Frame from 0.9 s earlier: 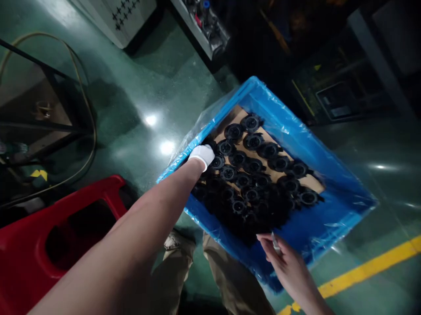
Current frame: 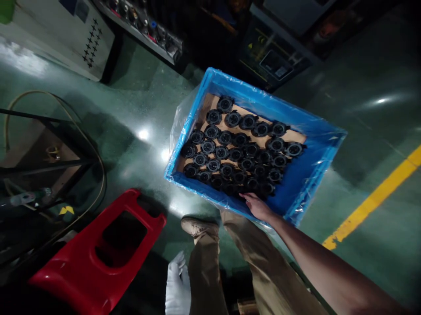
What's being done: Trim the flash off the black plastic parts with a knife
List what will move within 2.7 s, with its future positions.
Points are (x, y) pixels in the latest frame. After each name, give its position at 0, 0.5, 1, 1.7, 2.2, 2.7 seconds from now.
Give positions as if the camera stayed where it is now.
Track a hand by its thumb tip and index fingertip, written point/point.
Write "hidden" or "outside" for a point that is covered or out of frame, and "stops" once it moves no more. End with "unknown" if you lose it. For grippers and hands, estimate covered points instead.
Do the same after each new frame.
left hand: (185, 265)/(184, 255) (198, 279)/(193, 278) (190, 277)/(190, 273) (206, 165)/(197, 159) (200, 164)/(194, 160) (215, 131)/(210, 117)
right hand: (238, 203)/(238, 197) (231, 203)/(232, 197) (219, 192)/(220, 186) (253, 183)/(256, 179) (227, 139)/(229, 131) (231, 126)/(230, 116)

